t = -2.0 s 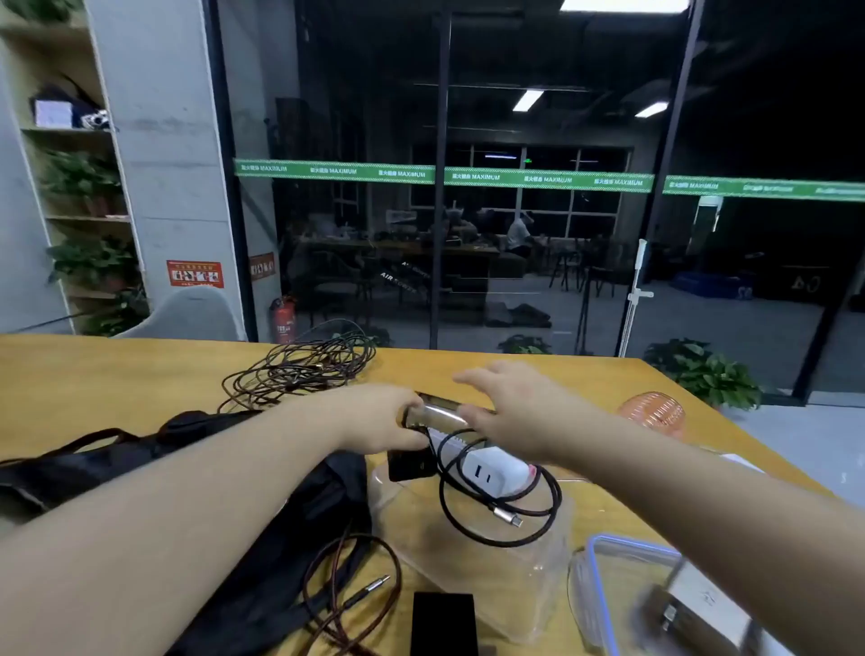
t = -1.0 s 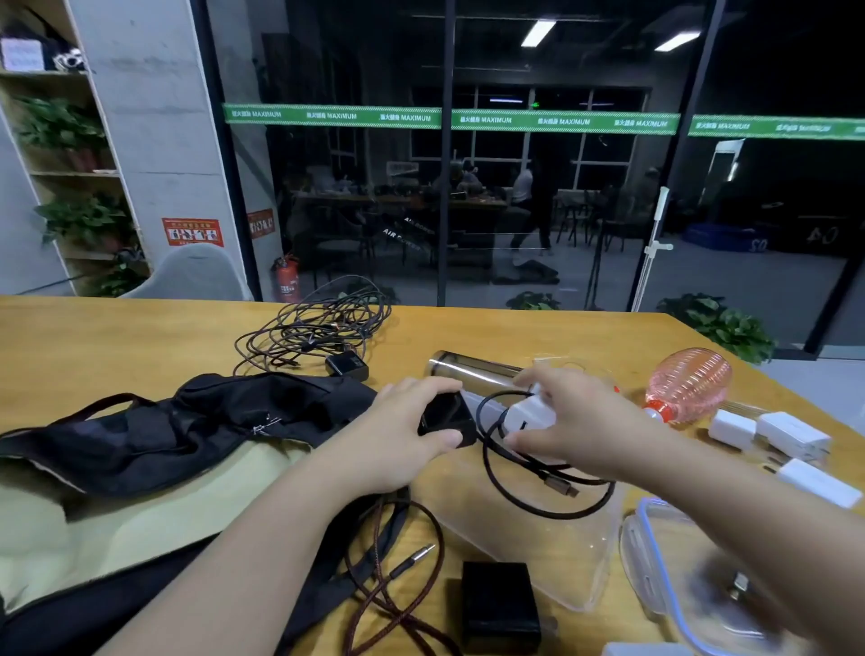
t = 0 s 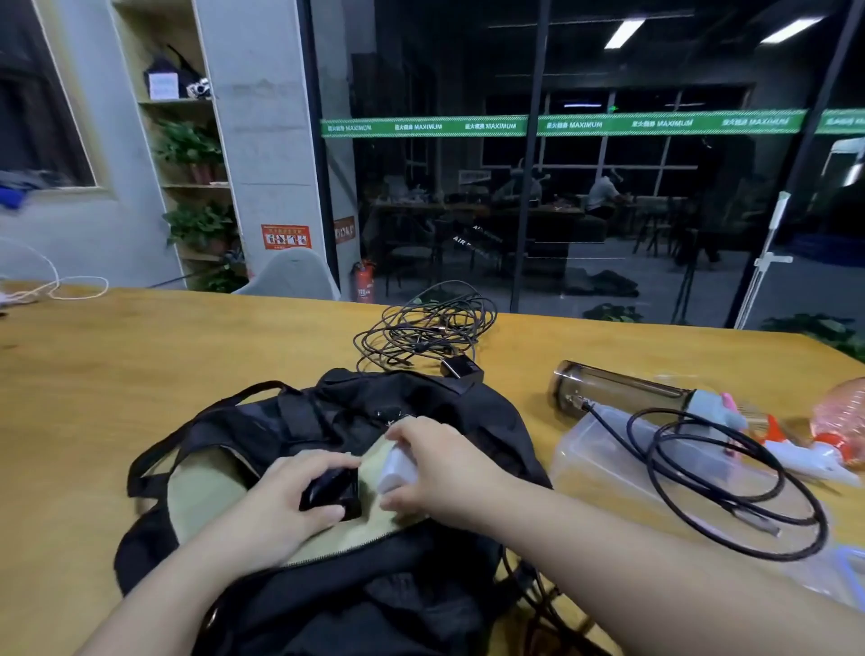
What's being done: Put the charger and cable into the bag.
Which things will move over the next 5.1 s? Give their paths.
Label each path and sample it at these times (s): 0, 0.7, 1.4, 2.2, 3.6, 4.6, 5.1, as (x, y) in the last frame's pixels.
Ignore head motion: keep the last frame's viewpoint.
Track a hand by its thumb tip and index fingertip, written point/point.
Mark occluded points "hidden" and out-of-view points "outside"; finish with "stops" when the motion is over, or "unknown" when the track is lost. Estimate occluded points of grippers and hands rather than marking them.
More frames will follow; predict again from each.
black charger: (333, 492) (334, 468) (358, 465) hidden hidden hidden hidden
white charger: (397, 469) (404, 474) (399, 463) (396, 452) (394, 437) stops
black charger: hidden hidden hidden hidden outside (720, 650) (468, 483)
white charger: outside outside outside outside outside outside (567, 504)
left hand: (346, 507)/(373, 461) (312, 461)/(366, 440) (376, 466)/(340, 464) (353, 458)/(357, 452) outside/(787, 634) outside/(742, 568) (474, 513)/(472, 429)
right hand: (377, 496)/(382, 426) (418, 478)/(416, 463) (413, 473)/(422, 463) (409, 497)/(389, 469) outside/(847, 566) outside/(808, 636) (574, 546)/(572, 447)

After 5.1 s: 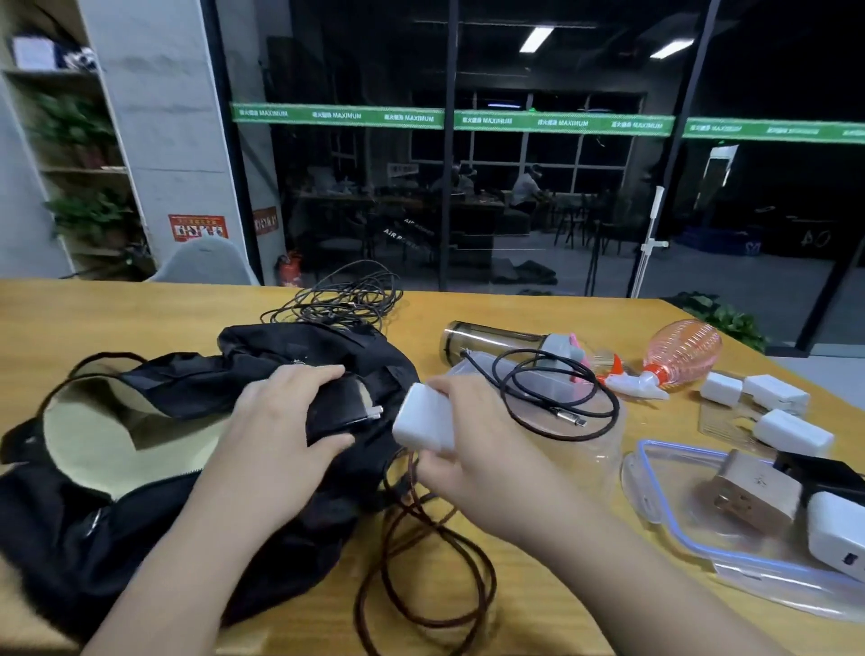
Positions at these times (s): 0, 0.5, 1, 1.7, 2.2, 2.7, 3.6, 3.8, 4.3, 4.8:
black charger: (339, 408) (246, 437) (244, 430) (235, 402) (235, 402) (235, 402) hidden hidden hidden hidden
white charger: (424, 418) (308, 407) (284, 431) hidden hidden hidden hidden hidden hidden hidden
rose-gold charger: (754, 492) (754, 492) (754, 492) (754, 492) (754, 492) (754, 492) (754, 492) (754, 492) (776, 489) (791, 500)
white charger: (838, 533) (838, 533) (838, 533) (838, 533) (838, 533) (838, 533) (838, 533) (838, 533) (857, 525) (864, 527)
left hand: (347, 435)/(343, 363) (265, 442)/(268, 394) (230, 431)/(259, 407) (245, 429)/(248, 392) (278, 418)/(294, 388) (444, 373)/(440, 330) (681, 381)/(702, 356) (743, 447)/(765, 389) (809, 539)/(758, 462) (780, 520)/(754, 455)
right hand: (416, 439)/(418, 365) (302, 418)/(327, 396) (296, 444)/(303, 414) (296, 431)/(303, 425) (313, 416)/(308, 386) (440, 371)/(428, 327) (678, 402)/(642, 363) (756, 461)/(746, 410) (803, 527)/(795, 469) (808, 530)/(801, 476)

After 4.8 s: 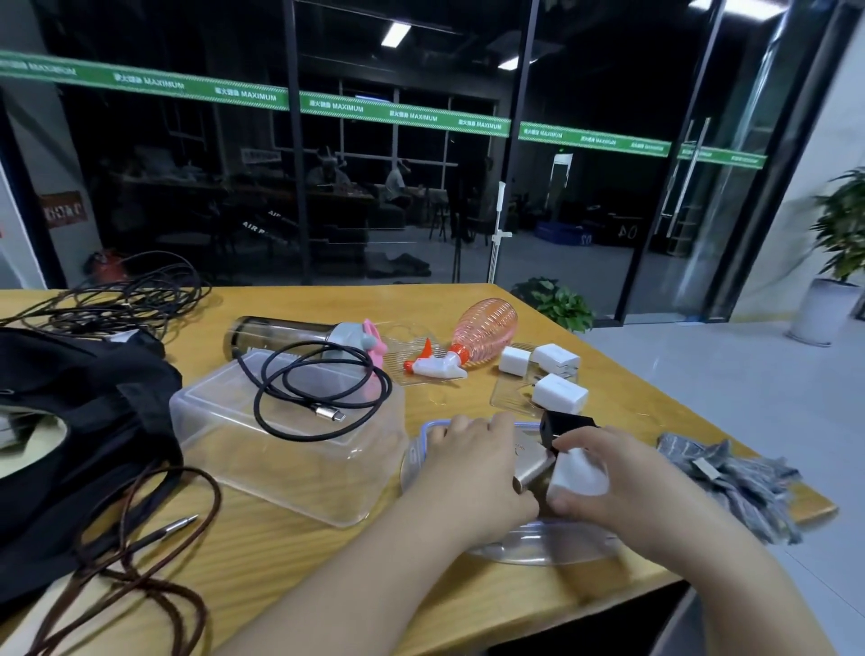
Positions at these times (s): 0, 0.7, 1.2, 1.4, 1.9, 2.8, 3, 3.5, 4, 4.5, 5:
rose-gold charger: (531, 463) (374, 383) outside outside outside outside outside outside outside hidden hidden
white charger: (577, 477) (455, 405) (144, 374) (18, 393) outside hidden hidden hidden hidden hidden hidden
left hand: (527, 482)/(514, 423) (396, 402)/(374, 302) outside outside outside outside outside outside/(4, 402) (240, 420)/(258, 385) (464, 424)/(467, 359) (588, 454)/(543, 392)
right hand: (544, 488)/(542, 437) (417, 439)/(433, 369) (95, 395)/(121, 318) outside/(5, 334) outside outside outside outside (257, 407)/(204, 394) (496, 401)/(462, 391) (571, 368)/(550, 370)

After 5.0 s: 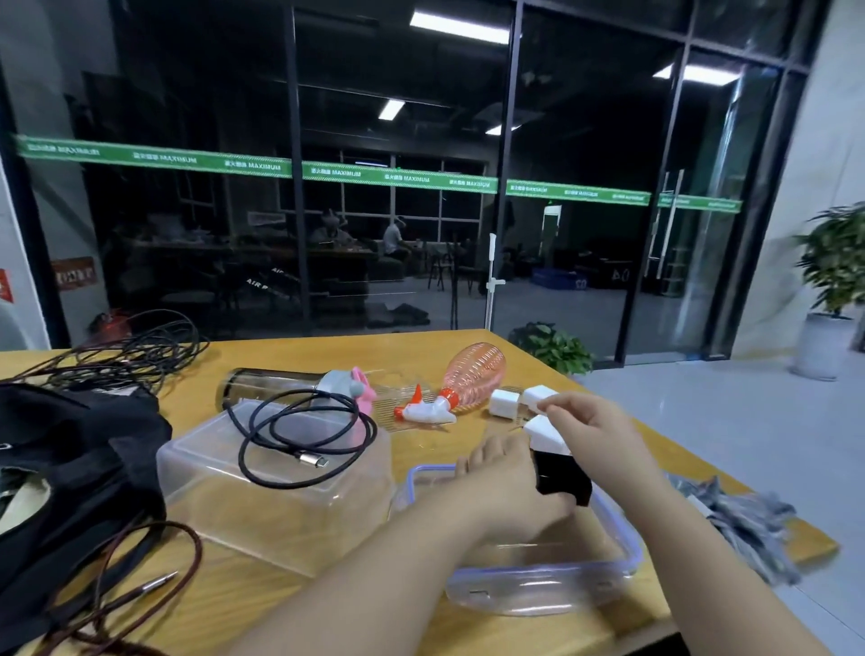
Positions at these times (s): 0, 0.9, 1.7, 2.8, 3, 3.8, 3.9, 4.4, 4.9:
glossy black charger: (561, 476) (530, 468) (422, 405) outside outside outside outside outside outside
white charger: (546, 434) (542, 431) (482, 363) (15, 434) outside outside outside outside outside
left hand: (572, 494)/(528, 432) (537, 469)/(529, 433) (420, 418)/(411, 353) outside outside outside outside outside outside
right hand: (552, 407)/(531, 410) (543, 451)/(547, 423) (464, 382)/(479, 353) outside/(43, 400) outside/(3, 428) outside outside outside outside

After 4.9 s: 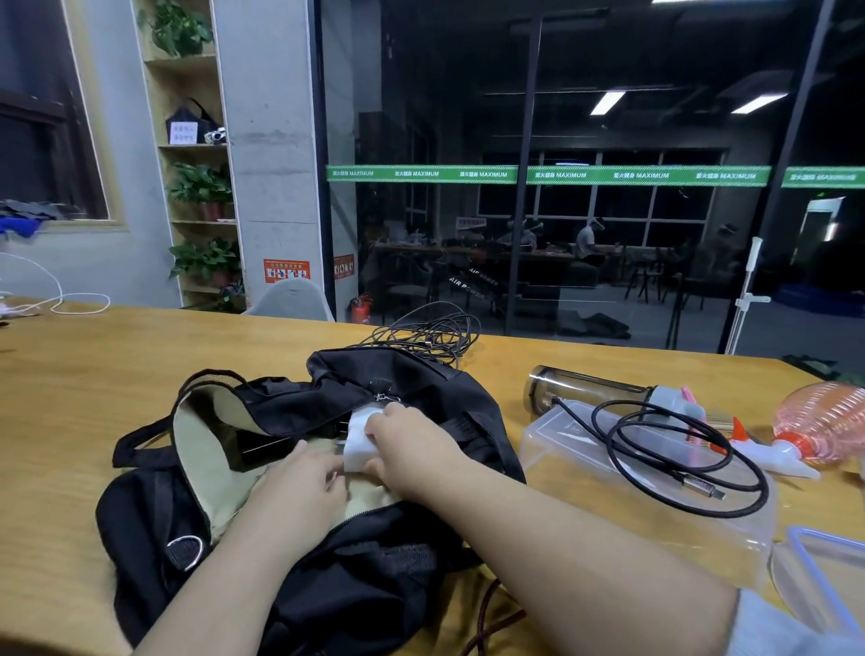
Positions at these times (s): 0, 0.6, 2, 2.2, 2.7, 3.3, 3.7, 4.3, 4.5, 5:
white charger: (359, 445) (380, 444) (401, 450) stops
left hand: (337, 468)/(355, 473) (357, 457)/(371, 422) outside outside outside outside (861, 477)/outside outside outside outside
right hand: (368, 455)/(376, 429) (414, 432)/(394, 414) (832, 366)/(821, 347) outside outside outside outside outside outside outside

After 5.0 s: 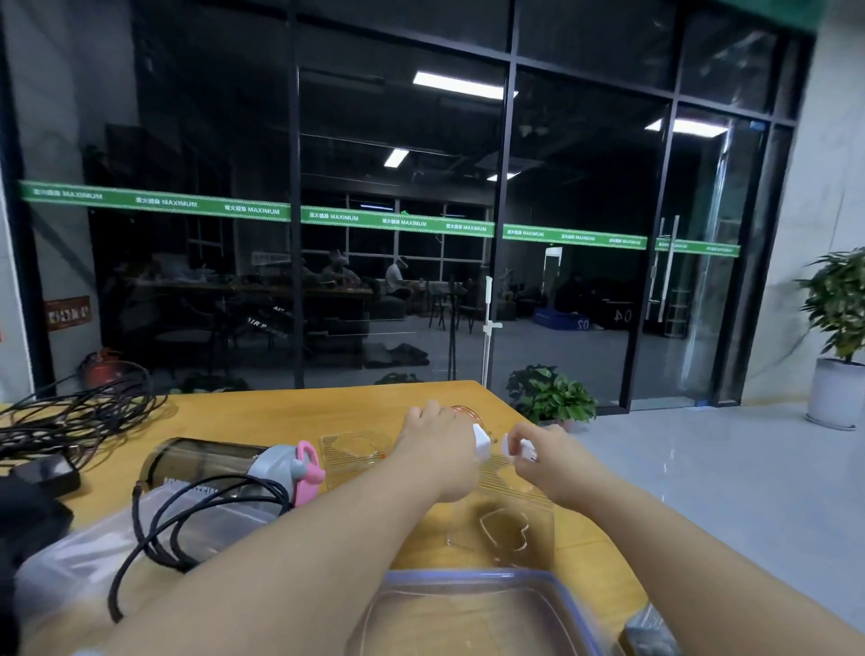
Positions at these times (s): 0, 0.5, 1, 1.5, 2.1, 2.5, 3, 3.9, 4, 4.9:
small white charger: (480, 442) (368, 410) (74, 439) outside outside outside outside outside stops
white charger: (520, 448) (446, 411) (237, 418) outside outside outside outside outside stops
left hand: (469, 444)/(461, 421) (367, 414)/(372, 382) (128, 453)/(134, 412) outside outside outside outside outside outside outside
right hand: (510, 453)/(508, 453) (431, 411)/(424, 415) (262, 414)/(255, 380) outside outside outside outside outside outside (111, 560)/(144, 588)

